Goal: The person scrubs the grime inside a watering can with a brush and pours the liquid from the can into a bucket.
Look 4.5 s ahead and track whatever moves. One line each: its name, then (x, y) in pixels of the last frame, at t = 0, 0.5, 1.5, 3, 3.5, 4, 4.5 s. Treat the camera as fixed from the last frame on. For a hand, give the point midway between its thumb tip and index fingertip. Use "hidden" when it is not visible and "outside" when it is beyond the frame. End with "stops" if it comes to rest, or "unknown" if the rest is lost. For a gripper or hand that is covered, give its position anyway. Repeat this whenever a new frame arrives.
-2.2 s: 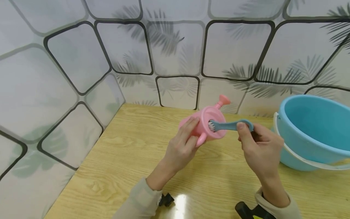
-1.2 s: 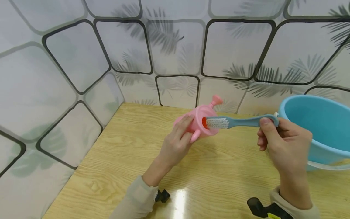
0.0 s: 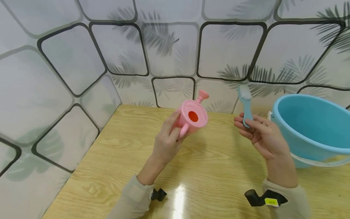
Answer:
blue scrub brush: (247, 106) (241, 115) (234, 132) (232, 133) (232, 133) (233, 136) (233, 136)
right hand: (243, 118) (237, 126) (233, 143) (234, 145) (235, 145) (239, 144) (237, 143)

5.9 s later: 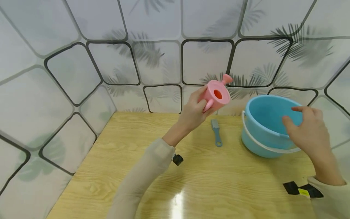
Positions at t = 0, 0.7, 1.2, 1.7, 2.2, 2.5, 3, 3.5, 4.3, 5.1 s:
pink watering can: (215, 96) (239, 95) (247, 93) (250, 93) (250, 93) (251, 93) (252, 92) (254, 91) (259, 92) (264, 90)
left hand: (210, 109) (235, 104) (246, 103) (250, 100) (253, 101) (254, 102) (254, 101) (257, 102) (263, 102) (269, 103)
right hand: (289, 112) (318, 114) (317, 115) (317, 117) (315, 116) stops

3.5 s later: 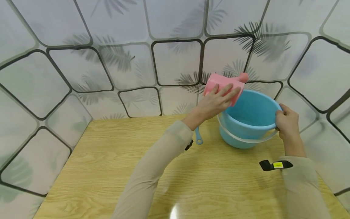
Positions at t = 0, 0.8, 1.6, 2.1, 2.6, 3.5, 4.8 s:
pink watering can: (225, 88) (229, 89) (233, 87) (235, 85) (236, 84) (240, 84) (254, 83)
left hand: (228, 98) (233, 98) (238, 98) (239, 97) (238, 99) (240, 98) (253, 101)

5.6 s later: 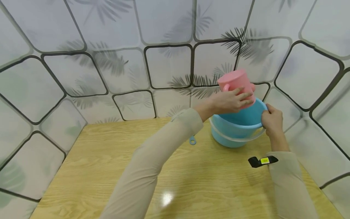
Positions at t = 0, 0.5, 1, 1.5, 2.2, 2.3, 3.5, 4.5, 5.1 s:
pink watering can: (237, 87) (237, 87) (235, 86) (238, 82) (239, 83) (242, 87) (243, 91) (237, 86) (228, 92)
left hand: (237, 104) (235, 106) (235, 106) (242, 100) (248, 102) (248, 103) (245, 106) (239, 104) (230, 108)

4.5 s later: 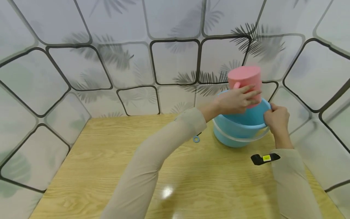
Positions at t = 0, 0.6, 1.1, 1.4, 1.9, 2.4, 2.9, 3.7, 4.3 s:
pink watering can: (246, 85) (236, 90) (224, 89) (215, 90) (206, 91) (200, 97) (191, 107) (157, 109) (141, 116)
left hand: (246, 103) (237, 107) (227, 99) (218, 98) (208, 100) (199, 107) (187, 116) (156, 109) (140, 115)
right hand: (267, 110) (268, 107) (270, 106) (270, 106) (270, 106) (269, 106) (274, 104) (270, 108) (227, 105)

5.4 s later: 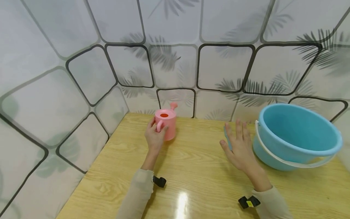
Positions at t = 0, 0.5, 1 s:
left hand: (166, 125) (162, 128) (161, 136)

